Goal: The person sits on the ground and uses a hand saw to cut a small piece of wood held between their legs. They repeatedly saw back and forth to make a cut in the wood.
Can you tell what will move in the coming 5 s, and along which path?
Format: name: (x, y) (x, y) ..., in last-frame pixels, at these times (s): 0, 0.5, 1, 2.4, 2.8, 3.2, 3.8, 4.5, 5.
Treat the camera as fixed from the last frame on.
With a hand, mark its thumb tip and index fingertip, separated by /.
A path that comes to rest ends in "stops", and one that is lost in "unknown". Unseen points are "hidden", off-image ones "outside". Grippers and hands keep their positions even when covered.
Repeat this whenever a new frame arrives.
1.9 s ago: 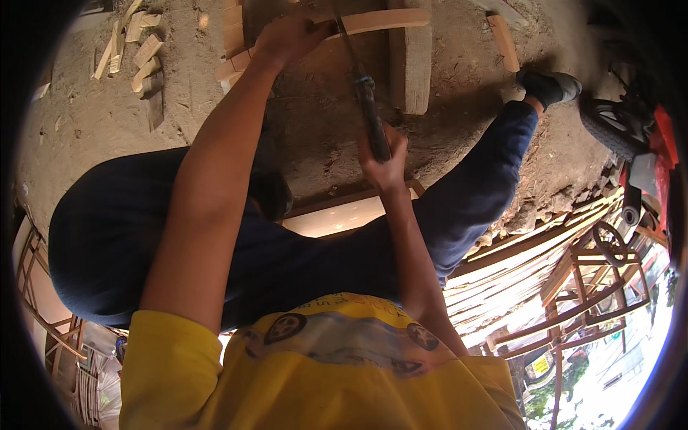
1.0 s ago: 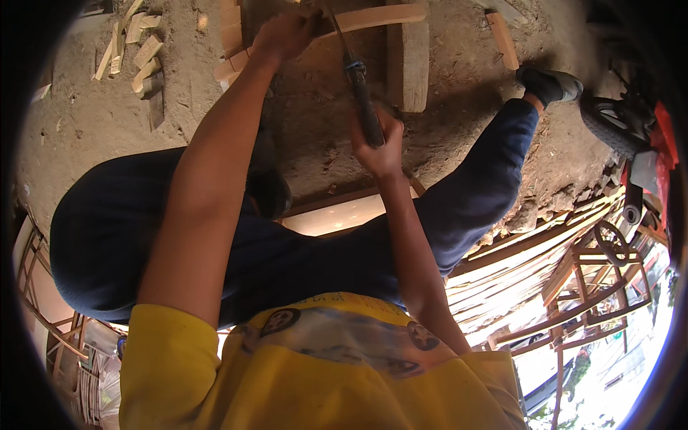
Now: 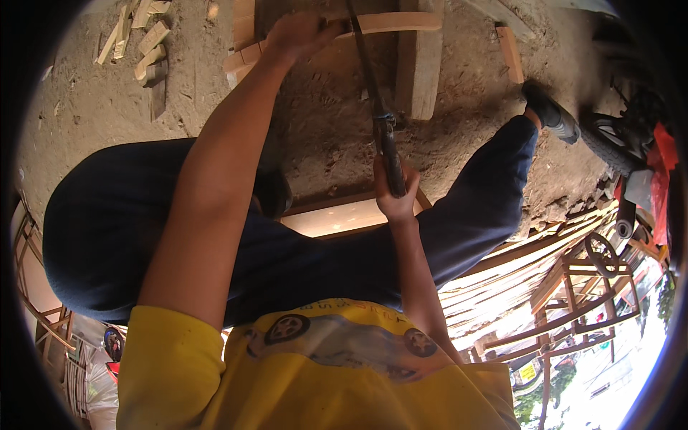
hand saw with black handle: (377, 101) (368, 74) (362, 75) (373, 96) (373, 103) (375, 104) (368, 59) (378, 117) (357, 68)
left hand: (345, 26)/(319, 34) (349, 25)/(317, 35) (350, 26)/(319, 34) (330, 41)/(318, 21) (328, 38)/(318, 25) stops
right hand: (374, 154)/(374, 161) (363, 126)/(379, 121) (354, 128)/(359, 145) (373, 140)/(377, 158) (372, 153)/(376, 165) (376, 156)/(378, 166) (369, 126)/(369, 131) (371, 166)/(373, 163) (359, 144)/(364, 145)

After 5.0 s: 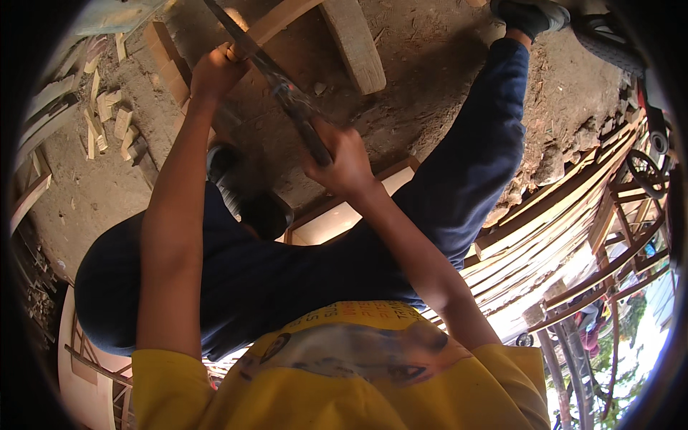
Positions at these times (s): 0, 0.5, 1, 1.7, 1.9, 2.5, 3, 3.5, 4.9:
hand saw with black handle: (273, 78) (256, 66) (303, 104) (280, 72) (303, 92) (278, 107) (264, 98) (277, 99) (301, 170)
long curved wooden strip: (252, 39) (245, 41) (249, 44) (255, 38) (256, 43) (261, 55) (264, 54) (258, 60) (264, 50)
left hand: (250, 57)/(235, 54) (247, 58)/(233, 55) (253, 57)/(240, 51) (255, 56)/(243, 49) (259, 56)/(249, 43) (265, 63)/(253, 43) (265, 58)/(259, 44) (271, 59)/(260, 38) (255, 34)/(252, 28)
right hand: (310, 148)/(316, 146) (293, 134)/(294, 125) (322, 153)/(326, 154) (308, 127)/(311, 129) (333, 150)/(340, 150) (310, 175)/(321, 174) (291, 161)/(306, 161) (301, 160)/(315, 163) (314, 236)/(323, 241)

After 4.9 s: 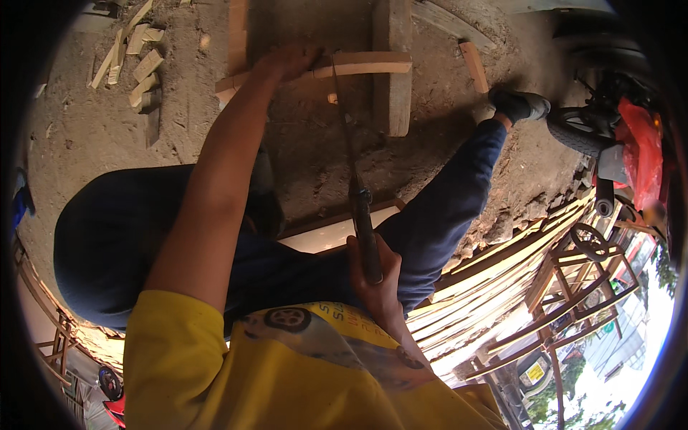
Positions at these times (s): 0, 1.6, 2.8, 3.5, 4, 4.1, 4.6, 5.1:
hand saw with black handle: (354, 172) (353, 163) (341, 134) (359, 170) (353, 145) (343, 102) (342, 97) (408, 128)
long curved wooden strip: (316, 67) (314, 68) (305, 57) (311, 60) (309, 58) (310, 56) (310, 57) (319, 62)
left hand: (320, 50)/(314, 44) (306, 58)/(300, 58) (297, 51)/(295, 52) (299, 47)/(298, 48) (299, 49)/(298, 51) (300, 51)/(294, 53) (302, 45)/(293, 48) (316, 56)/(304, 50)
right hand: (350, 229)/(352, 237) (352, 229)/(356, 239) (340, 201)/(342, 200) (359, 217)/(360, 223) (352, 205)/(356, 211) (343, 173)/(348, 179) (339, 151)/(342, 156) (391, 197)/(385, 201)

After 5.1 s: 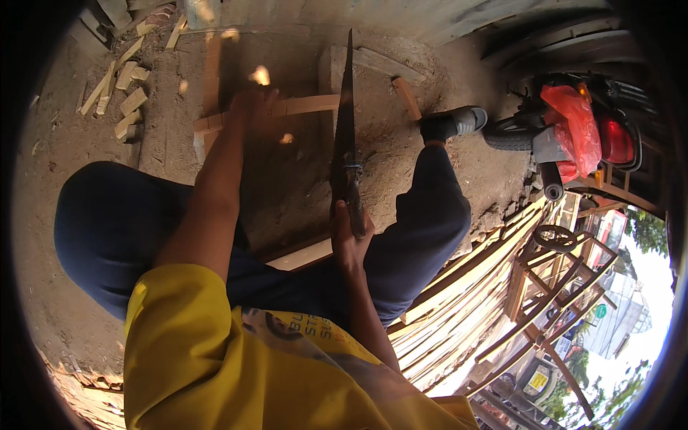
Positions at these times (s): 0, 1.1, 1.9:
hand saw with black handle: (346, 145) (304, 154) (307, 185)
left hand: (273, 102)/(263, 99) (274, 119)/(276, 107) (264, 115)/(266, 111)
right hand: (339, 202)/(335, 211) (306, 205)/(309, 216) (315, 250)/(317, 255)

